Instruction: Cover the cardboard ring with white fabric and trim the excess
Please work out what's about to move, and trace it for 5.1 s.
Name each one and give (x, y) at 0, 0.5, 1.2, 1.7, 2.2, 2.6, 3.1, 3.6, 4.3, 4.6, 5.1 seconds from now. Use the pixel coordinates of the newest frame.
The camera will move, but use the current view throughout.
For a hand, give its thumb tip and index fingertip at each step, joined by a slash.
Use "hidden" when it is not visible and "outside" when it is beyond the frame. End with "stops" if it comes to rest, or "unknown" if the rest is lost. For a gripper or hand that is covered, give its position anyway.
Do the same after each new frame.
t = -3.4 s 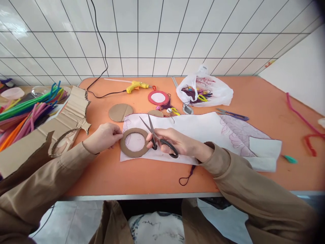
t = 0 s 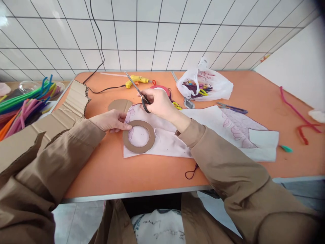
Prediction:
black-handled scissors: (141, 95) (141, 95) (141, 95) (142, 95) (141, 92) (142, 93) (151, 85) (155, 110) (150, 117) stops
white patterned fabric: (202, 126) (204, 123) (199, 128) (199, 125) (198, 125) (202, 124) (184, 142) (196, 131) (199, 130) stops
left hand: (133, 130)/(132, 127) (135, 130)/(130, 130) (135, 131)/(128, 130) (135, 130)/(128, 129) (135, 131)/(130, 130) (136, 129)/(132, 128) (136, 129)/(130, 128) (135, 129)/(132, 126) (141, 124)/(140, 125) (140, 125)/(138, 126) (139, 128)/(139, 127)

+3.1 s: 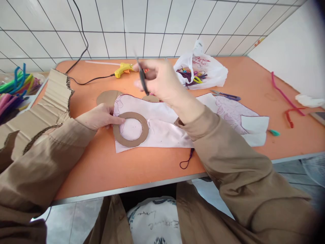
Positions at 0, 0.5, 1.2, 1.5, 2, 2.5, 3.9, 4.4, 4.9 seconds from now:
black-handled scissors: (141, 72) (147, 100) (141, 108) (140, 108) (141, 108) (156, 94) (154, 134) (141, 158) (133, 156)
cardboard ring: (131, 129) (130, 130) (130, 128) (130, 130) (130, 129) (129, 129) (129, 121) (129, 119) (128, 118)
white patterned fabric: (179, 133) (191, 120) (194, 119) (193, 119) (194, 119) (196, 119) (195, 120) stops
left hand: (128, 122)/(122, 121) (127, 122)/(124, 120) (132, 117)/(132, 119) (131, 117)/(131, 119) (131, 121)/(131, 121) (131, 121)/(129, 118) (131, 112)/(131, 111) (130, 110)/(131, 109) (129, 110)/(129, 109)
right hand: (134, 83)/(133, 77) (146, 104)/(138, 105) (136, 117)/(135, 113) (135, 117)/(134, 113) (137, 117)/(134, 113) (159, 95)/(147, 98) (169, 130)/(146, 143) (151, 155)/(132, 163) (136, 159)/(121, 164)

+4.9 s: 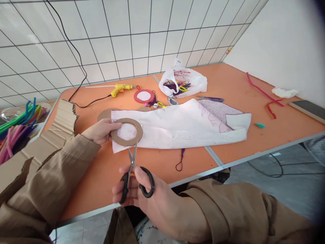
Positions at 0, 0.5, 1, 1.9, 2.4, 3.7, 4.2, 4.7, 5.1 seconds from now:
black-handled scissors: (133, 165) (147, 114) (144, 111) (141, 114) (141, 113) hidden hidden hidden (140, 97)
white patterned fabric: (183, 126) (182, 135) (183, 117) (183, 120) (182, 120) (178, 128) (173, 128) stops
left hand: (126, 125)/(127, 124) (127, 130)/(126, 128) (127, 131)/(126, 129) (127, 128)/(128, 127) (125, 138)/(127, 130) (124, 138)/(124, 131) stops
right hand: (135, 166)/(124, 174) (150, 125)/(150, 122) (148, 112)/(144, 120) (140, 118)/(135, 122) (139, 119)/(136, 122) unknown

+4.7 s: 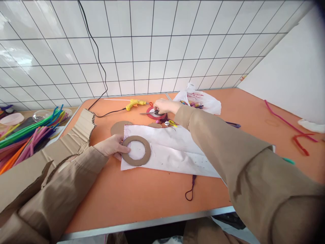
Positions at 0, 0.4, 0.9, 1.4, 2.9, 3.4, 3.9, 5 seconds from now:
white patterned fabric: (186, 150) (186, 151) (186, 150) (186, 150) (172, 157) stops
large cardboard disc: (119, 127) (119, 127) (119, 127) (119, 127) (118, 158) (118, 159) (119, 160) (119, 156)
left hand: (134, 152)/(134, 144) (134, 152)/(134, 144) (134, 153)/(134, 145) (134, 152)/(134, 145) (134, 153)/(133, 147) (134, 154)/(134, 146) (135, 155)/(133, 149) (116, 146)/(122, 146)

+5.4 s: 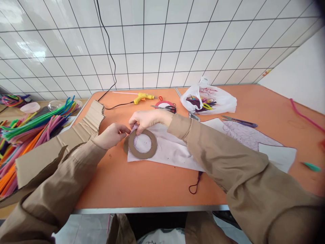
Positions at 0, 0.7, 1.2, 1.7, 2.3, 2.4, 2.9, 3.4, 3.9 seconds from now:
left hand: (127, 137)/(131, 135) (128, 150)/(126, 152) (127, 148)/(126, 148) (123, 149)/(122, 151) (132, 144)/(122, 152) (133, 144)/(122, 151) (135, 142)/(123, 147) (140, 132)/(138, 139) (145, 131)/(144, 133)

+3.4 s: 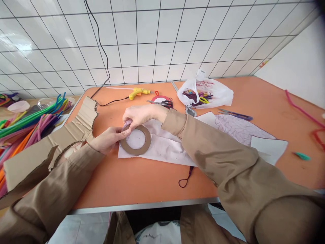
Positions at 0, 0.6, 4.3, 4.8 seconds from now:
cardboard ring: (136, 140) (137, 138) (151, 169) (150, 142)
white patterned fabric: (176, 148) (178, 148) (210, 151) (220, 150)
left hand: (134, 130)/(133, 136) (139, 129)/(139, 130) (151, 166)/(151, 170) (154, 133)/(150, 139)
right hand: (132, 129)/(133, 124) (134, 127)/(135, 124) (173, 131)/(170, 132) (178, 118)/(169, 116)

